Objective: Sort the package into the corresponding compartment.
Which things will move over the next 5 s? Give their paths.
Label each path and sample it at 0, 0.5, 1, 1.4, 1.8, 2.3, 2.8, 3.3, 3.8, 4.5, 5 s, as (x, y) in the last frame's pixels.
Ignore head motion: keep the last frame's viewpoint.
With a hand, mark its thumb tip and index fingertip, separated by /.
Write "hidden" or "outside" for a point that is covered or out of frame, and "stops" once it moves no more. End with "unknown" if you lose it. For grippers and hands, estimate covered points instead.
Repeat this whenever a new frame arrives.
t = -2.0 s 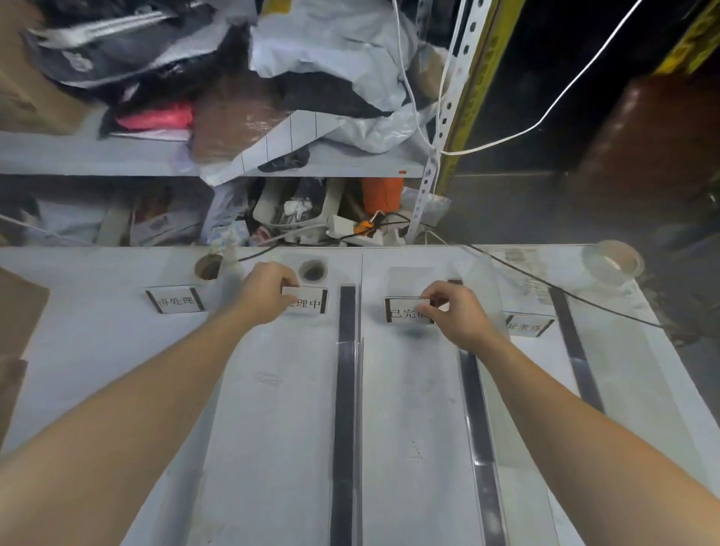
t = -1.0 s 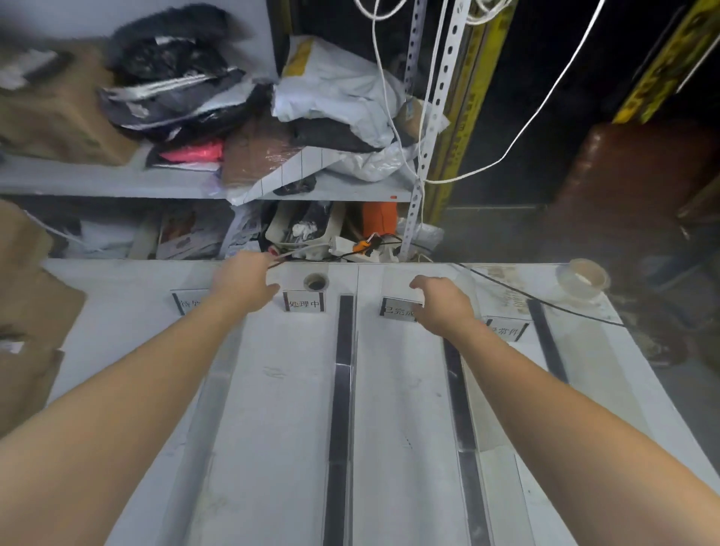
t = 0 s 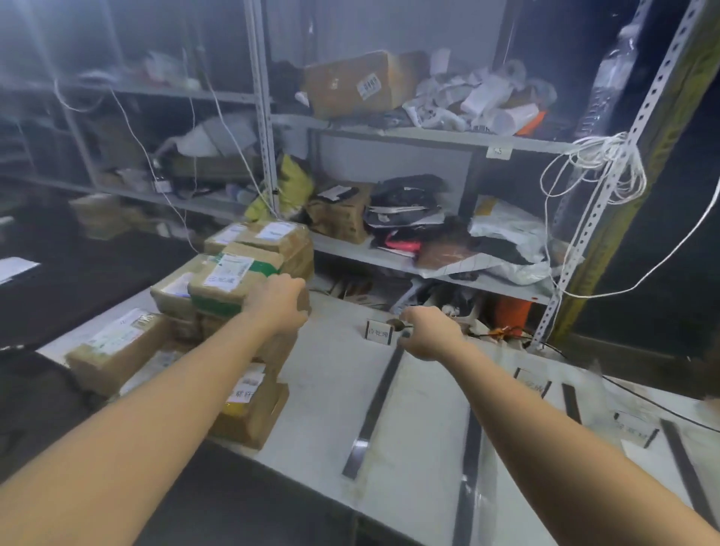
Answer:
已完成 box with green tape: (234, 281) (234, 281) (238, 272) (232, 262) (288, 274) (492, 366) (575, 411) (546, 418) (545, 423) stops
left hand: (306, 309)/(304, 286) (195, 265)/(186, 256) (217, 276)/(214, 265) (211, 262)/(209, 252) (262, 271)/(265, 256) (472, 363)/(461, 336) (570, 419)/(556, 396) (542, 423)/(535, 412) (544, 429)/(532, 405) (451, 346)/(426, 315) (246, 328)/(231, 309)
right hand: (404, 336)/(403, 323) (261, 292)/(278, 279) (239, 276)/(252, 269) (233, 265)/(247, 256) (288, 282)/(304, 274) (515, 387)/(533, 369) (610, 427)/(626, 412) (573, 429)/(578, 418) (572, 431)/(575, 422) (502, 364)/(500, 336) (323, 334)/(332, 307)

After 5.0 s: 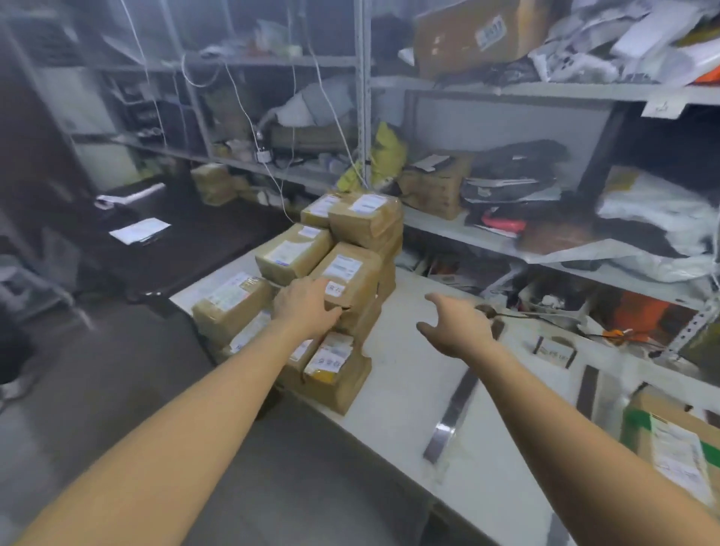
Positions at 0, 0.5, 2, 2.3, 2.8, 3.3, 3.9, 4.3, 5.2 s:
处理中 box with blue-marked label: (294, 251) (294, 251) (299, 214) (376, 231) (554, 345) (542, 384) (535, 388) stops
left hand: (342, 304)/(328, 283) (271, 251)/(262, 239) (280, 207)/(284, 203) (352, 223)/(356, 216) (545, 355)/(542, 330) (540, 388)/(531, 368) (533, 378)/(519, 349) (480, 312)/(464, 279) (312, 276)/(307, 266)
right hand: (418, 320)/(428, 291) (318, 260)/(330, 242) (287, 212)/(296, 210) (367, 229)/(378, 225) (564, 351)/(579, 339) (547, 392)/(559, 384) (553, 386)/(561, 378) (507, 327)/(516, 301) (340, 288)/(358, 278)

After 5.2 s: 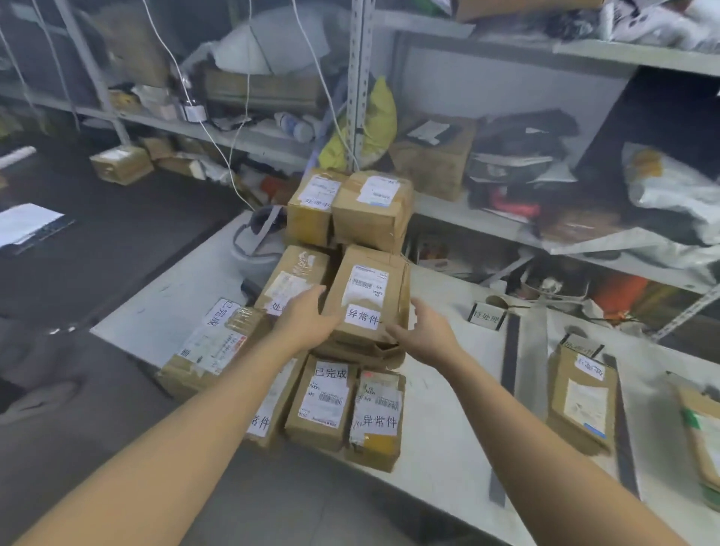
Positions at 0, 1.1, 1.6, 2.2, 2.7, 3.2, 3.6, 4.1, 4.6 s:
flat worn 异常件 box: (367, 298) (520, 344) outside outside outside outside stops
left hand: (346, 309)/(328, 290) (512, 378)/(495, 342) outside outside outside outside outside outside (460, 377)/(427, 329)
right hand: (388, 323)/(403, 302) (543, 404)/(571, 379) outside outside outside outside outside outside (543, 378)/(532, 329)

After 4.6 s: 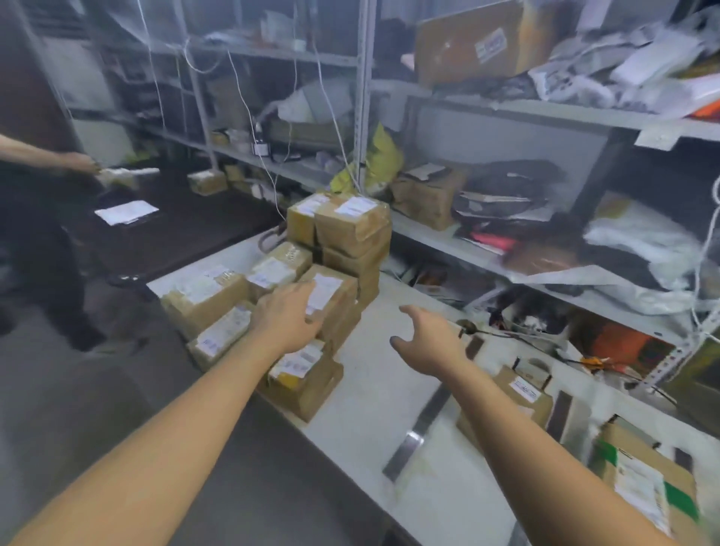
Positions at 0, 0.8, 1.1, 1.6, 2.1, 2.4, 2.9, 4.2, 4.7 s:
taped bulky 异常件 box: (353, 220) (351, 220) (358, 221) (371, 214) (463, 279) (635, 407) outside outside outside
left hand: (323, 313)/(313, 280) (321, 207)/(313, 200) (335, 210)/(331, 207) (341, 205)/(342, 191) (425, 274)/(430, 249) (586, 410)/(585, 365) outside outside (703, 477)/(646, 416)
right hand: (392, 333)/(403, 301) (341, 209)/(367, 211) (342, 206)/(353, 210) (350, 211)/(364, 208) (436, 282)/(464, 280) (615, 438)/(647, 427) outside outside outside

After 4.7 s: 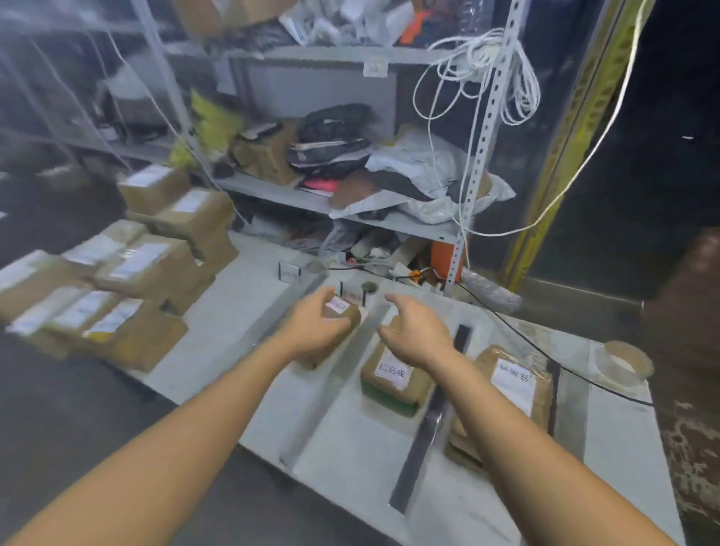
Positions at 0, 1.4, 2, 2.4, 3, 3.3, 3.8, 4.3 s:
small yellow-taped 处理中 box: (152, 187) (152, 187) (154, 178) (148, 161) (211, 224) (263, 277) (315, 295) (317, 295)
left hand: (350, 319)/(333, 289) (86, 195)/(81, 191) (127, 178)/(134, 174) (116, 166)/(125, 156) (164, 236)/(179, 217) (214, 287)/(237, 266) (283, 302)/(292, 287) (282, 299)/(288, 276)
right hand: (381, 323)/(386, 290) (131, 203)/(147, 191) (128, 179)/(144, 179) (117, 165)/(137, 161) (165, 236)/(187, 229) (214, 290)/(241, 284) (286, 307)/(303, 302) (298, 302)/(317, 296)

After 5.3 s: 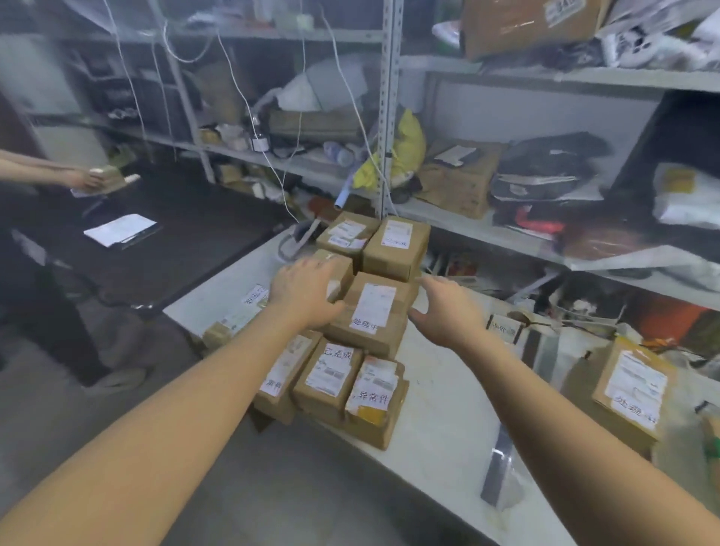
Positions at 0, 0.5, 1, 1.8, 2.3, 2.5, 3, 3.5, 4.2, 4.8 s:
处理中 box with torn sticker marks: (332, 274) (332, 274) (319, 282) (329, 251) (411, 261) (485, 301) (656, 374) (646, 372) (661, 368) (661, 368)
left hand: (346, 296)/(336, 258) (292, 271)/(283, 244) (304, 281)/(299, 273) (311, 250)/(316, 227) (389, 259)/(393, 229) (462, 300)/(467, 262) (644, 374)/(640, 328) (644, 366)/(651, 336) (560, 346)/(545, 306) (373, 300)/(365, 263)
right hand: (407, 305)/(412, 277) (338, 283)/(349, 263) (315, 282)/(333, 270) (319, 251)/(331, 238) (399, 265)/(423, 243) (481, 314)/(513, 286) (683, 391)/(700, 373) (674, 379)/(683, 372) (640, 345)/(636, 317) (456, 312)/(457, 282)

